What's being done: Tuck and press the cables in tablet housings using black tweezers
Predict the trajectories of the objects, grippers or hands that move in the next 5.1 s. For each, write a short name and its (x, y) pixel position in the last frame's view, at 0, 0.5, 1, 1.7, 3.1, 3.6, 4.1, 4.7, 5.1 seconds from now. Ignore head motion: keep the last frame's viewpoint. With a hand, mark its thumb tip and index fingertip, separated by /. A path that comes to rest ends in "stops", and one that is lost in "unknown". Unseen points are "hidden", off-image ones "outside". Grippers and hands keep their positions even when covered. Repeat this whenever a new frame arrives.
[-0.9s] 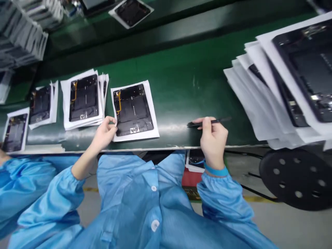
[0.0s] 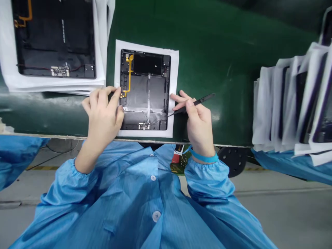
black tweezers: (193, 104) (183, 108) (188, 106) (181, 103) (181, 118) (181, 118) (180, 117) stops
left hand: (120, 105)/(122, 88) (149, 130)/(151, 122) (150, 128)/(153, 124) (149, 129)/(152, 124) (145, 129)/(151, 127) (144, 129)/(148, 125) (143, 131)/(150, 124) (143, 132)/(147, 125) (140, 132)/(147, 125)
right hand: (189, 97)/(173, 110) (172, 106)/(162, 116) (177, 105)/(166, 116) (174, 100)/(164, 114) (167, 118)/(159, 124) (166, 118)/(161, 124) (166, 118)/(161, 124) (167, 119)/(159, 124) (164, 120)/(158, 124)

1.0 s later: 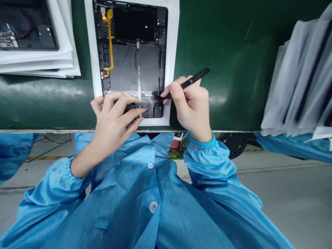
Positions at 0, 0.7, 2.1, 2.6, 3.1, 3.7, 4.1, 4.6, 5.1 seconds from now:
black tweezers: (186, 84) (177, 81) (177, 101) (178, 101) (176, 100) (177, 101) (174, 101) (176, 100) (179, 100)
black tablet housing on white sheet: (132, 59) (132, 60) (137, 65) stops
left hand: (141, 116)/(144, 110) (140, 117)/(144, 111) (135, 117)/(143, 114) (134, 117)/(139, 112) (133, 119)/(142, 111) (133, 121)/(138, 112) (130, 121)/(138, 112) (134, 123)/(143, 114) (138, 120)/(139, 115)
right hand: (171, 83)/(159, 100) (167, 76)/(157, 97) (159, 103)/(151, 110) (158, 102)/(153, 110) (157, 102)/(152, 111) (158, 104)/(151, 110) (155, 105)/(150, 110) (157, 104)/(150, 109) (159, 103)/(152, 107)

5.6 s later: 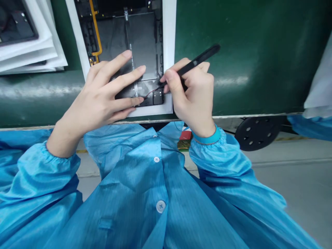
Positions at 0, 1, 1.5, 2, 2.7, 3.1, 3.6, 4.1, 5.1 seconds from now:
black tweezers: (187, 68) (179, 76) (179, 72) (185, 69) (190, 70) (190, 73) (196, 70) (198, 72) (179, 80)
left hand: (133, 109)/(141, 103) (139, 106)/(143, 100) (131, 110)/(145, 100) (137, 107)/(142, 102) (143, 105)/(151, 96) (142, 106)/(147, 94) (142, 107)/(149, 93) (141, 105)/(150, 94) (134, 107)/(136, 106)
right hand: (167, 70)/(160, 85) (153, 82)/(153, 99) (158, 78)/(151, 90) (164, 72)/(157, 87) (168, 73)/(160, 91) (167, 76)/(159, 92) (176, 70)/(163, 87) (178, 73)/(164, 88) (159, 83)/(151, 95)

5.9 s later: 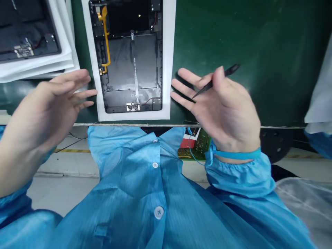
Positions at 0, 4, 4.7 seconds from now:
black tweezers: (214, 82) (202, 80) hidden
black tablet housing on white sheet: (129, 54) (111, 33) outside
left hand: (84, 87)/(90, 75) (67, 31)/(70, 30) outside
right hand: (219, 68)/(196, 91) (207, 59)/(186, 82) unknown

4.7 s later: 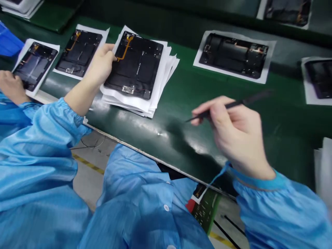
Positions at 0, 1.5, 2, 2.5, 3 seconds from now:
black tweezers: (228, 106) (163, 75) (164, 74) (162, 77) (167, 73)
left hand: (125, 49)/(122, 52) (136, 99)/(128, 68) stops
right hand: (207, 103)/(192, 115) (148, 82)/(149, 92) (149, 80)/(150, 92) (148, 82)/(148, 92) (153, 79)/(152, 90)

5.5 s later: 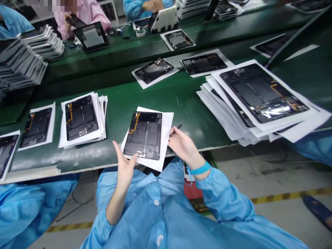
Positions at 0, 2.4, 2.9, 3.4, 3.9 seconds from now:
black tweezers: (175, 131) (207, 126) (253, 139) (330, 161) (179, 119)
black tablet housing on white sheet: (144, 136) (182, 131) (182, 131) (182, 131) (150, 126)
black tablet housing on white sheet: (154, 71) hidden (284, 94) (252, 104) (228, 112)
right hand: (172, 125)/(171, 134) (212, 119)/(193, 129) outside/(308, 148) (327, 149)/(312, 157) (180, 111)/(175, 120)

